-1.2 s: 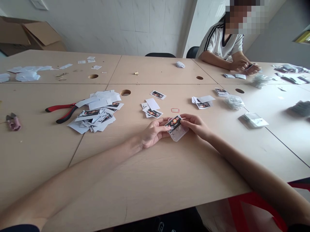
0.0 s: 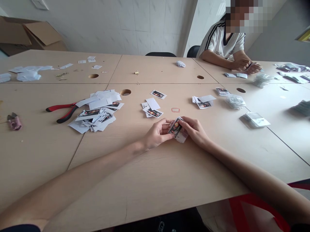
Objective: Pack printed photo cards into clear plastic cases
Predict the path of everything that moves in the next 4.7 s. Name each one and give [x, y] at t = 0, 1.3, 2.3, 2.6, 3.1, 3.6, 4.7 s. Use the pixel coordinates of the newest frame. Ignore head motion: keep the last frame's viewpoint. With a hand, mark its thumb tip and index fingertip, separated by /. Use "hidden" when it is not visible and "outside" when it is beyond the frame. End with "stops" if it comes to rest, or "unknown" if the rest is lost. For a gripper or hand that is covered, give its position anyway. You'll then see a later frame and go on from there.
left hand: [177, 136]/[177, 124] [176, 135]/[177, 122] [178, 133]/[181, 123] [178, 134]/[179, 126] [177, 135]/[179, 125] [176, 135]/[178, 125] [171, 127]/[173, 119]
right hand: [179, 122]/[182, 129] [177, 132]/[174, 120] [176, 125]/[179, 127] [180, 120]/[185, 129] [181, 120]/[178, 128] [177, 135]/[173, 127] [173, 136]/[174, 112]

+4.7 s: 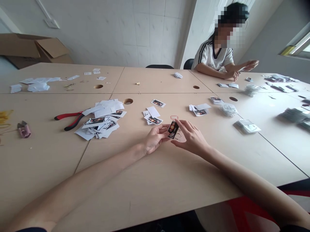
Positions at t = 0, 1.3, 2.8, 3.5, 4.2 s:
clear plastic case with photo label: [175, 131] [244, 125] [248, 123] stops
clear plastic case with small metal parts: [230, 108] [230, 108] [227, 110] [182, 137] [185, 129]
left hand: [172, 133]/[173, 126] [169, 133]/[170, 129] [169, 133]/[171, 130] [177, 143]/[177, 131] [177, 146]/[178, 129]
right hand: [174, 141]/[174, 119] [241, 123]/[247, 122] [238, 105]/[234, 103] [182, 125]/[179, 123] [185, 127]/[191, 111]

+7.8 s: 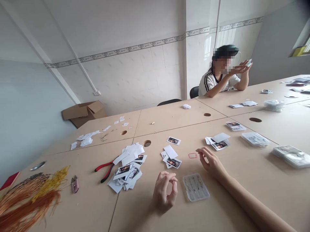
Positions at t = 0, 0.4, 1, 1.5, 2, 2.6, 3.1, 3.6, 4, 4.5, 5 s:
left hand: [174, 185]/[177, 178] [174, 184]/[178, 178] [184, 168]/[186, 163] [186, 170]/[191, 170] [187, 171]/[191, 172] [188, 171]/[192, 173] [189, 172]/[192, 173] stops
right hand: [201, 156]/[196, 153] [201, 155]/[196, 152] [199, 156]/[192, 155] [206, 153]/[200, 152] [216, 148]/[215, 140] [224, 141]/[224, 139] [228, 141]/[224, 136] [222, 145]/[219, 142] [222, 144]/[223, 142] stops

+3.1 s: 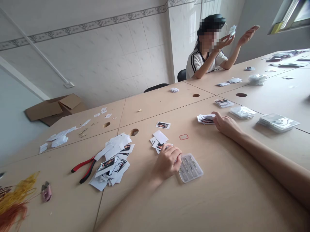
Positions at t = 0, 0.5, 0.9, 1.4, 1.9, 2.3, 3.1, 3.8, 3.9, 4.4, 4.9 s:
printed photo sticker card: hidden hidden [206, 121] [206, 121] [206, 119] [205, 120] [200, 130] [186, 156] [185, 158] [184, 143] [181, 144]
left hand: [179, 155]/[182, 156] [180, 155]/[183, 156] [180, 156]/[184, 157] [181, 156]/[184, 158] [181, 156]/[184, 158] [181, 156]/[184, 158] [181, 156]/[185, 153] [182, 158]/[187, 148] [181, 157]/[187, 154] [179, 152]/[182, 151] [182, 152]/[182, 151]
right hand: [216, 119]/[213, 115] [211, 123]/[208, 121] [211, 122]/[212, 121] [213, 122]/[208, 121] [212, 122]/[210, 121] [212, 122]/[210, 121] [205, 130]/[202, 130] [190, 160]/[184, 151] [189, 158]/[183, 150] [197, 147]/[183, 145] [193, 147]/[183, 145]

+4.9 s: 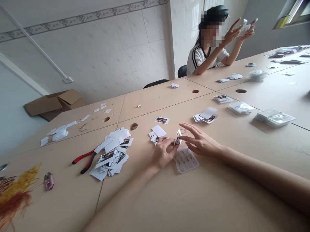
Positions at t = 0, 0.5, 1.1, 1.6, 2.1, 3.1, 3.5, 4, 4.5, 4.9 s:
printed photo sticker card: [178, 138] [179, 137] [177, 133] [177, 132] [174, 133] [179, 124] [179, 123] [187, 112] [189, 115] [186, 118]
white sticker backing paper: hidden hidden hidden hidden hidden [166, 131] [165, 129] [162, 127] [113, 123] [113, 128]
left hand: [179, 146]/[179, 145] [175, 143]/[175, 138] [174, 143]/[177, 142] [172, 140]/[174, 137] [169, 138]/[170, 137] [164, 136]/[163, 134] [161, 135]/[160, 135] [159, 135]/[158, 135] [110, 125]/[108, 128] [135, 120]/[129, 116]
right hand: [190, 141]/[180, 139] [187, 149]/[176, 147] [189, 147]/[176, 144] [190, 145]/[177, 139] [191, 143]/[179, 135] [193, 137]/[186, 125] [193, 137]/[187, 125] [195, 135]/[193, 122] [197, 132]/[192, 122] [195, 137]/[189, 126]

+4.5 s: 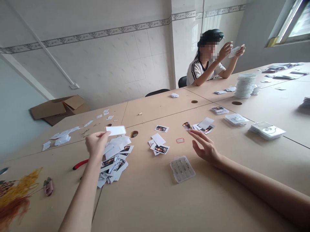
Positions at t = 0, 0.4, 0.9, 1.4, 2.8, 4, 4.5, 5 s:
clear plastic case with small metal parts: [182, 169] [182, 169] [182, 169] [182, 169] [181, 165] [182, 158] [164, 157] [181, 161]
printed photo sticker card: [187, 126] [184, 129] [173, 145] [177, 153] [194, 139] [192, 143] [199, 140] [188, 149]
white sticker backing paper: [116, 130] [116, 135] [117, 144] stops
left hand: [113, 132]/[111, 135] [137, 129]/[132, 125] [172, 149]/[165, 139] [180, 160]/[165, 139] [177, 163]/[180, 162] [185, 164]/[180, 150] [164, 148]/[171, 145] [184, 160]/[178, 148]
right hand: [194, 142]/[189, 132] [192, 147]/[186, 136] [185, 160]/[176, 158] [185, 151]/[184, 152] [193, 137]/[196, 139] [193, 140]/[197, 144] [199, 133]/[202, 138] [188, 145]/[192, 149]

